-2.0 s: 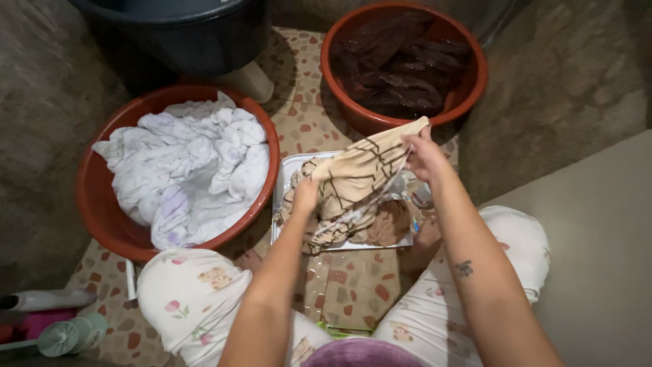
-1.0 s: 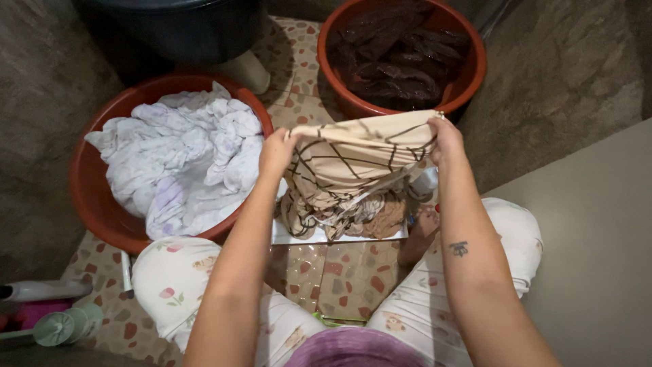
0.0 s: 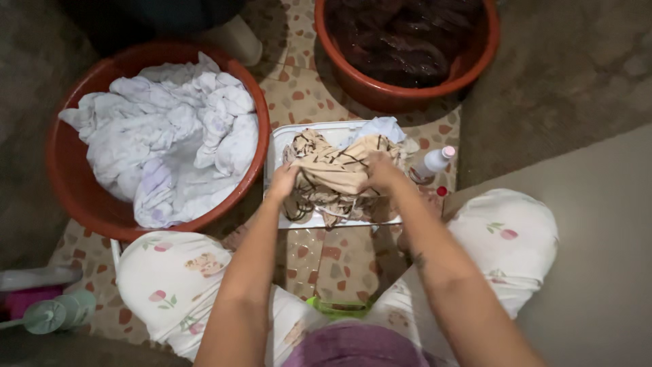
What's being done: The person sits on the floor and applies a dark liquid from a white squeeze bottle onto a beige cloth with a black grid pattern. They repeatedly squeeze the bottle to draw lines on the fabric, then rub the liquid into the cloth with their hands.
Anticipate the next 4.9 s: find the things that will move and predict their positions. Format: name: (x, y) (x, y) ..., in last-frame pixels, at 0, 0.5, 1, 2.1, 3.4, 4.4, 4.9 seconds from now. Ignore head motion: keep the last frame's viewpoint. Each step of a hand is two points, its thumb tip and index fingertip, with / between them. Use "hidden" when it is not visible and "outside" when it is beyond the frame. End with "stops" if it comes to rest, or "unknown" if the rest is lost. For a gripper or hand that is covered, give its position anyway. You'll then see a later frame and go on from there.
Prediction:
beige cloth with black grid pattern: (331, 175) (324, 163) (328, 110) (349, 166) (332, 162) (310, 167) (322, 158)
left hand: (301, 165)/(302, 163) (321, 195)/(303, 158) (300, 103)/(293, 83) (312, 168)/(313, 171) (320, 160)/(329, 162) (257, 179)/(253, 174) (296, 193)/(292, 183)
right hand: (361, 190)/(367, 165) (347, 161)/(341, 152) (370, 96)/(370, 82) (428, 147)/(425, 149) (338, 179)/(330, 173) (333, 160)/(324, 145) (345, 166)/(343, 154)

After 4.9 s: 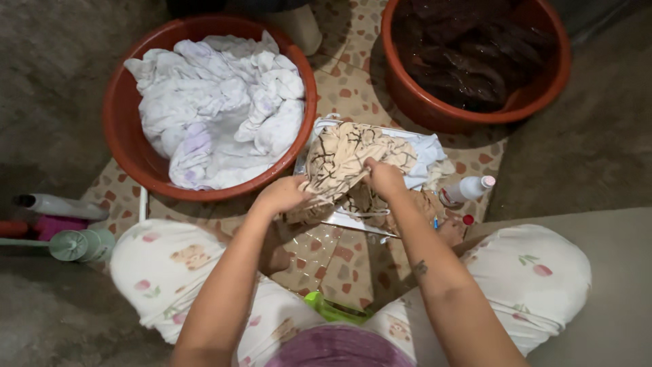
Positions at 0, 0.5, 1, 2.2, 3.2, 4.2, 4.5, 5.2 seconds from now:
beige cloth with black grid pattern: (344, 165) (334, 177) (342, 167) (354, 164) (350, 180) (349, 175) (357, 164) (360, 167)
left hand: (311, 196)/(308, 184) (284, 182)/(287, 187) (323, 199)/(314, 176) (328, 160)/(337, 152) (312, 173)/(311, 163) (301, 159)/(311, 145) (307, 160)/(317, 141) (312, 195)/(321, 192)
right hand: (366, 177)/(366, 165) (359, 185)/(354, 167) (356, 176)/(355, 166) (431, 127)/(424, 128) (380, 171)/(384, 154) (420, 155)/(410, 157) (463, 85)/(452, 86) (395, 203)/(386, 195)

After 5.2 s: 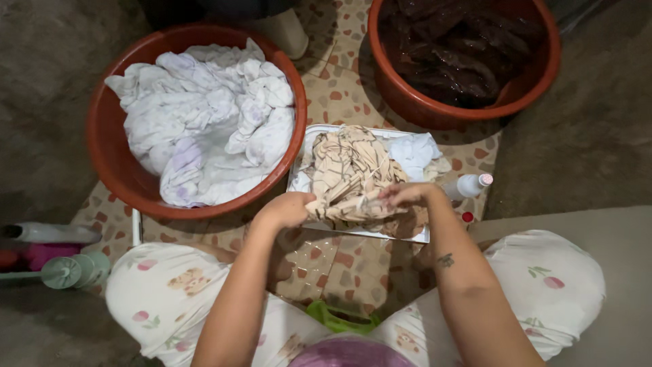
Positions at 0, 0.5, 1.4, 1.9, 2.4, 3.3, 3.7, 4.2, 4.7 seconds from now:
beige cloth with black grid pattern: (351, 175) (338, 178) (332, 175) (352, 176) (359, 178) (360, 183) (357, 181) (343, 184) (338, 180)
left hand: (305, 210)/(314, 207) (302, 219)/(313, 214) (292, 213)/(302, 207) (305, 203)/(305, 201) (278, 191)/(280, 186) (290, 199)/(298, 192) (290, 203)/(289, 197) (350, 170)/(359, 176) (268, 139)/(266, 148)
right hand: (390, 208)/(380, 200) (361, 159)/(373, 139) (350, 143)/(359, 125) (415, 119)/(408, 118) (413, 171)/(409, 172) (402, 136)/(399, 144) (382, 206)/(390, 201) (364, 170)/(358, 166) (405, 165)/(402, 156)

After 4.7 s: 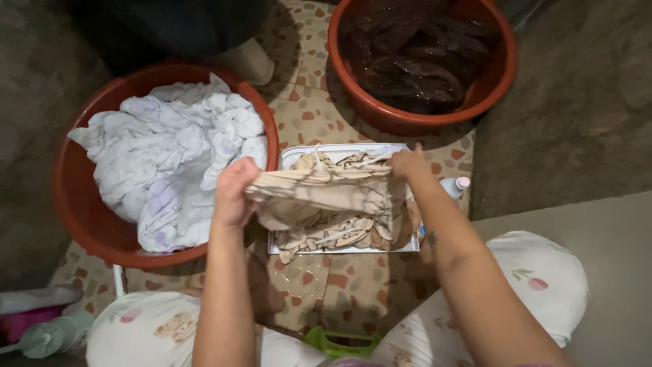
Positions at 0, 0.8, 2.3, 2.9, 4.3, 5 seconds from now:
beige cloth with black grid pattern: (331, 199) (340, 194) (335, 188) (330, 195) (349, 184) (360, 156)
left hand: (255, 171)/(254, 180) (312, 142)/(312, 133) (302, 171)/(302, 164) (360, 214)/(356, 206) (371, 183)/(376, 171) (304, 93)/(320, 89)
right hand: (397, 174)/(393, 165) (378, 179)/(383, 170) (419, 129)/(414, 128) (407, 156)/(406, 150) (494, 89)/(481, 78) (514, 114)/(515, 95)

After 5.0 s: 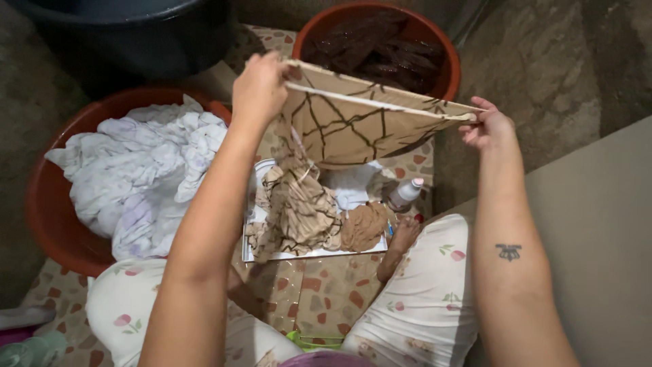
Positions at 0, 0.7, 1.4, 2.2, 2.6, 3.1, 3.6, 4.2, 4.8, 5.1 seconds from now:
beige cloth with black grid pattern: (336, 148) (331, 182) (313, 191) (323, 179) (320, 177) (321, 178) (318, 156) (331, 167) (334, 175) (336, 178)
left hand: (281, 85)/(294, 82) (321, 158)/(324, 156) (352, 147)/(353, 136) (329, 170)/(328, 163) (329, 174)/(332, 172) (329, 184)/(327, 181) (261, 101)/(256, 110) (310, 105)/(310, 93) (336, 157)/(333, 152) (340, 162)/(337, 147)
right hand: (475, 114)/(475, 98) (424, 134)/(419, 133) (366, 131)/(367, 121) (385, 137)/(390, 134) (384, 132)/(389, 130) (389, 123)/(393, 122) (415, 89)/(418, 88) (397, 106)/(396, 105) (362, 106)/(366, 104) (367, 120)/(369, 116)

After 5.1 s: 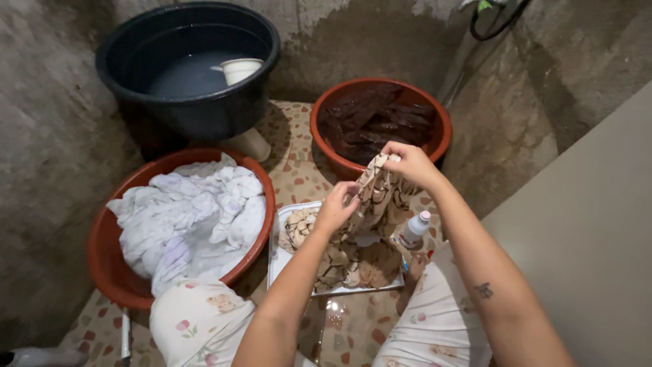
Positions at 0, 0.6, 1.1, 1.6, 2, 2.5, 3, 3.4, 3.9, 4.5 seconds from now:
beige cloth with black grid pattern: (357, 214) (359, 214) (349, 204) (329, 136) (329, 186) (342, 227) (345, 207) (332, 184) (337, 226) (369, 205)
left hand: (359, 201)/(356, 188) (353, 213)/(350, 203) (305, 180)/(301, 186) (250, 30)/(249, 41) (309, 113)/(304, 113) (339, 179)/(338, 172) (291, 211)/(279, 208) (225, 111)/(222, 115) (342, 169)/(341, 161) (327, 229)/(327, 221)
right hand: (382, 163)/(383, 160) (397, 159)/(398, 156) (418, 145)/(420, 143) (427, 41)/(428, 41) (376, 147)/(376, 142) (346, 179)/(346, 175) (402, 130)/(402, 128) (427, 119)/(427, 119) (360, 208)/(358, 174) (428, 133)/(421, 129)

